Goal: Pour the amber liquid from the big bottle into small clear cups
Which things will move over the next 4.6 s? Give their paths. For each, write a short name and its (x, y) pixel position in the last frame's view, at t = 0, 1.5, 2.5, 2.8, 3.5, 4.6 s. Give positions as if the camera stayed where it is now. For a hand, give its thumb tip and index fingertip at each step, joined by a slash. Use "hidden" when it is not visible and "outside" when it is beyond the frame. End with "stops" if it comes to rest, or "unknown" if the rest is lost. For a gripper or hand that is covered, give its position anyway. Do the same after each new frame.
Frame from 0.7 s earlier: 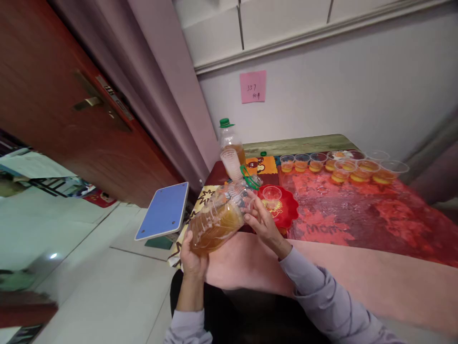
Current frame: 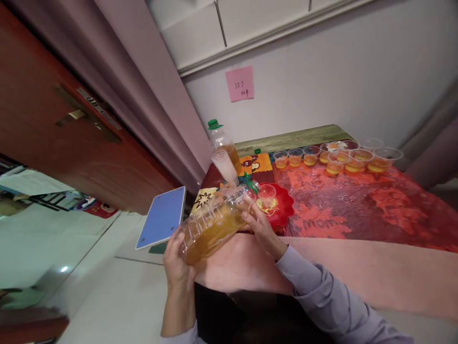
left hand: (185, 233)/(181, 227) (185, 231)/(173, 223) (186, 225)/(175, 219) stops

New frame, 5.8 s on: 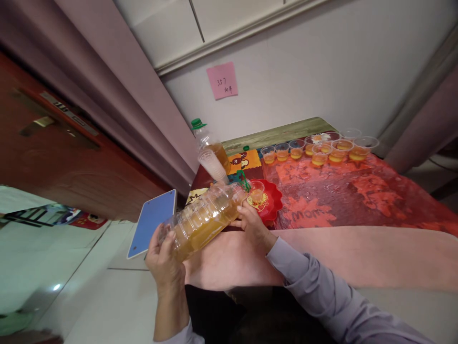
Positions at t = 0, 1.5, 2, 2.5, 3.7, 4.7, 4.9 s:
big clear bottle with green handle: (202, 223) (208, 218) (195, 222) (199, 219) (193, 220) (196, 221) (197, 221)
small clear plastic cup: (256, 192) (256, 192) (256, 192) (251, 201) (294, 157) (300, 161) (301, 162)
left hand: (175, 229)/(163, 225) (178, 231)/(173, 223) (169, 244)/(176, 237) stops
right hand: (236, 205)/(231, 196) (237, 208)/(233, 193) (227, 228)/(215, 214) (240, 208)/(238, 201) (284, 162)/(292, 153) (267, 161)/(267, 154) (225, 193)/(221, 190)

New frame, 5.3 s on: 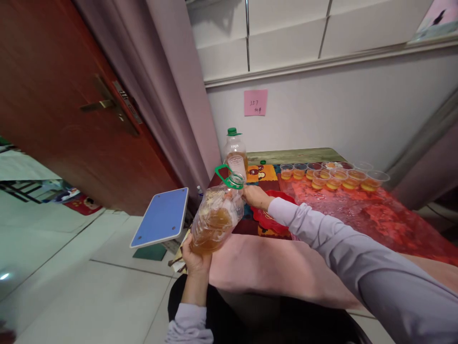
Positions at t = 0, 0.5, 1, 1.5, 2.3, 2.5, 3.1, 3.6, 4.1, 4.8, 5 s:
big clear bottle with green handle: (217, 217) (217, 217) (217, 216) (216, 214) (224, 217) stops
small clear plastic cup: hidden hidden (262, 183) (275, 203) stops
left hand: (190, 234)/(195, 228) (190, 234)/(195, 228) (190, 233)/(196, 227) (191, 233)/(196, 229) (194, 233)/(199, 226) (199, 230)/(200, 222) (196, 224)/(193, 217) (197, 220)/(192, 215) (200, 216)/(193, 212) (203, 214)/(193, 209) (203, 213)/(193, 209)
right hand: (240, 196)/(237, 197) (242, 196)/(240, 196) (265, 186)/(268, 188) (280, 206)/(277, 202) (255, 208)/(251, 193) (259, 206)/(254, 200) (260, 206)/(254, 199) (261, 205)/(254, 200) stops

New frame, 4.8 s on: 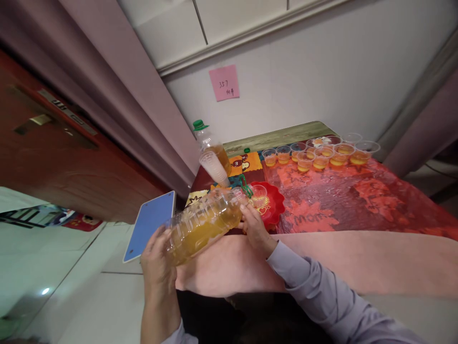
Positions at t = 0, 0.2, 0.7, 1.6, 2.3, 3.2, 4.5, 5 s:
left hand: (173, 230)/(165, 224) (173, 229)/(166, 224) (173, 228)/(165, 224) (173, 228)/(165, 225) (172, 228)/(167, 224) (173, 227)/(168, 224) (174, 237)/(176, 232) (165, 252)/(172, 247)
right hand: (240, 204)/(234, 200) (240, 204)/(233, 200) (240, 204)/(234, 201) (241, 204)/(234, 200) (240, 204)/(234, 201) (241, 204)/(235, 201) (238, 210)/(232, 198) (222, 229)/(219, 222)

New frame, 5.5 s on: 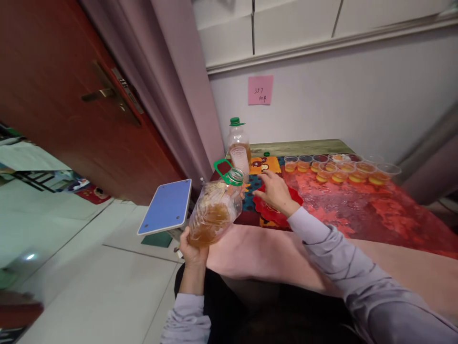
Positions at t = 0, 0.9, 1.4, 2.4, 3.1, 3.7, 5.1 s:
big clear bottle with green handle: (216, 209) (213, 212) (212, 211) (217, 211) (214, 210) (223, 212) (227, 205)
small clear plastic cup: (288, 185) (303, 169) (318, 174) (308, 173) stops
small clear plastic cup: hidden hidden hidden (268, 185) (276, 193) stops
left hand: (189, 226)/(195, 219) (190, 224)/(193, 225) (189, 223)/(192, 224) (190, 225)/(194, 220) (189, 224)/(193, 225) (195, 220)/(198, 216) (199, 205)/(194, 200)
right hand: (256, 192)/(257, 180) (298, 169)/(307, 163) (301, 169)/(314, 164) (267, 190)/(271, 189) (275, 193)/(280, 179) (251, 204)/(248, 190) (259, 197)/(254, 189)

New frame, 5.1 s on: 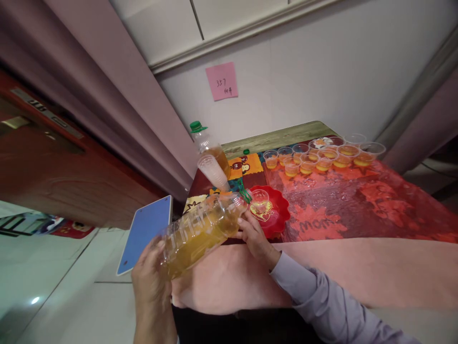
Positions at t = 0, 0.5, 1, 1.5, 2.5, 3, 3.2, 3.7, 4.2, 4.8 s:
left hand: (166, 243)/(162, 235) (166, 240)/(161, 232) (167, 239)/(162, 230) (166, 238)/(162, 231) (167, 238)/(164, 231) (167, 237)/(164, 231) (167, 237)/(164, 232) (168, 237)/(164, 231) (172, 238)/(171, 231) (166, 256)/(172, 252)
right hand: (236, 218)/(232, 206) (238, 215)/(232, 205) (238, 215)/(232, 205) (238, 216)/(233, 205) (238, 216)/(234, 204) (238, 215)/(233, 205) (238, 216)/(233, 204) (239, 215)/(233, 204) (239, 216)/(236, 201) (228, 235)/(224, 215)

